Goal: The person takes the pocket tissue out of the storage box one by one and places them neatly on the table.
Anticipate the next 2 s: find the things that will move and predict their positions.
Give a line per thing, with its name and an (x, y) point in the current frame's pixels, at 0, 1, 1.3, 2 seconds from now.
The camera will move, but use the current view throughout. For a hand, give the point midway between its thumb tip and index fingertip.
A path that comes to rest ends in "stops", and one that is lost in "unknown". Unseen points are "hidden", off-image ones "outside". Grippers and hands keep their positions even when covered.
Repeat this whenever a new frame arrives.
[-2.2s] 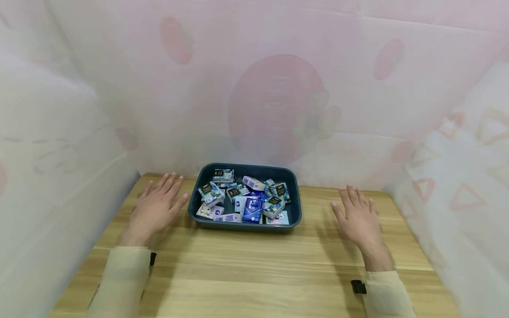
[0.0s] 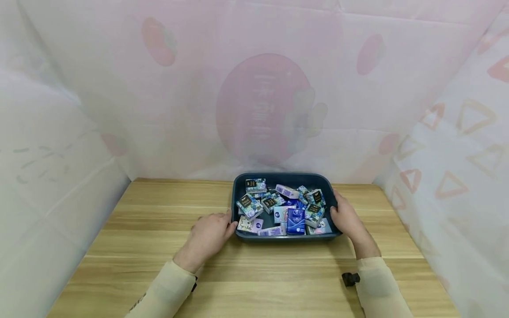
left hand: (227, 217) (227, 212) (238, 209) (252, 207)

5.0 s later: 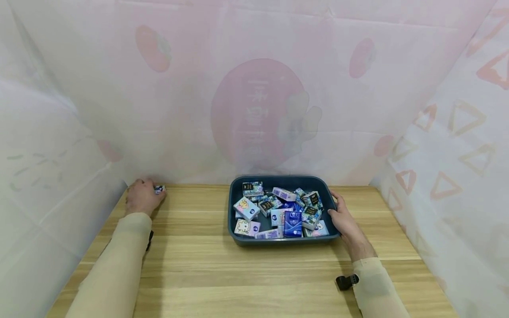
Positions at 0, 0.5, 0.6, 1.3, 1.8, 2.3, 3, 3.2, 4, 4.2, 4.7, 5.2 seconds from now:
light blue tissue pack with orange cartoon: (247, 208) (247, 208) (247, 208) (247, 208) (247, 208) (247, 208) (249, 209) (249, 209) (251, 209) (251, 208) (251, 200) (243, 189)
left hand: (154, 191) (156, 188) (160, 186) (193, 179) (212, 185) (230, 195) (246, 207) (248, 209) (246, 211) (245, 209) (245, 199) (236, 188)

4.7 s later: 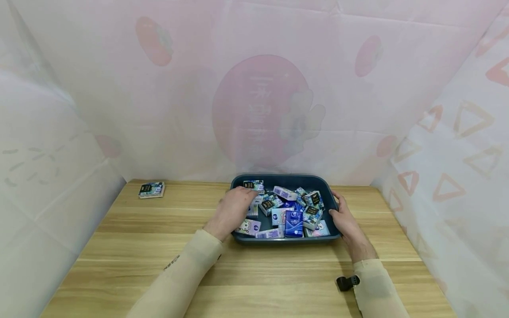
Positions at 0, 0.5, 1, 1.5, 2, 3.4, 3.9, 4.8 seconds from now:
light blue tissue pack with orange cartoon: (251, 199) (244, 187) (224, 182) (205, 181) (191, 183) (174, 190) stops
left hand: (246, 197) (237, 186) (218, 181) (201, 181) (190, 184) (170, 192) (176, 190) (175, 187)

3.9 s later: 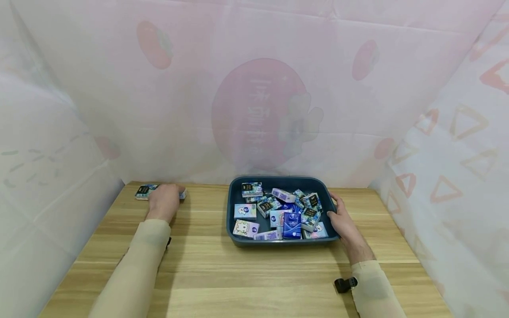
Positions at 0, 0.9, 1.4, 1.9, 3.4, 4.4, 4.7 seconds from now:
left hand: (174, 192) (174, 189) (189, 189) (209, 189) (245, 225) (244, 227) (247, 220)

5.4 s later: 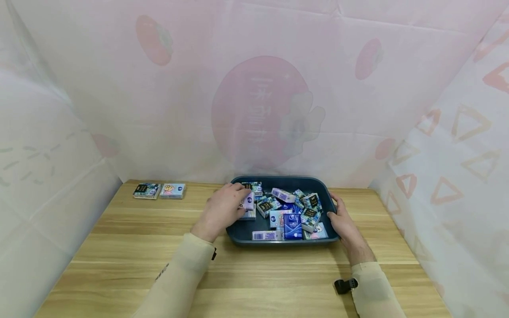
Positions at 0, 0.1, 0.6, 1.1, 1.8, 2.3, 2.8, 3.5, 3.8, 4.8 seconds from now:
lilac cartoon tissue pack: (243, 200) (241, 197) (226, 187) (212, 185) (204, 191) (200, 191) (199, 190) (193, 190) stops
left hand: (242, 200) (240, 197) (224, 187) (210, 186) (201, 191) (207, 194) (205, 189) (198, 188) (197, 189) (218, 186)

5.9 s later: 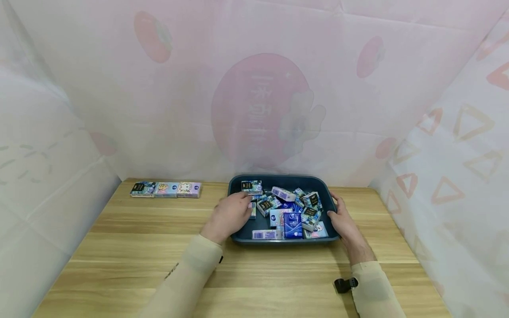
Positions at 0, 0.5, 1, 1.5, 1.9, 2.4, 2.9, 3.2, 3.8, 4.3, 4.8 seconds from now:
pale blue and lavender tissue pack: (246, 209) (246, 210) (249, 214) (250, 215) (250, 212) (247, 196) (240, 185) (234, 180) (221, 182) (215, 187) hidden
left hand: (245, 203) (246, 214) (246, 219) (247, 216) (249, 215) (246, 199) (238, 185) (231, 179) (216, 181) (213, 186) (215, 189)

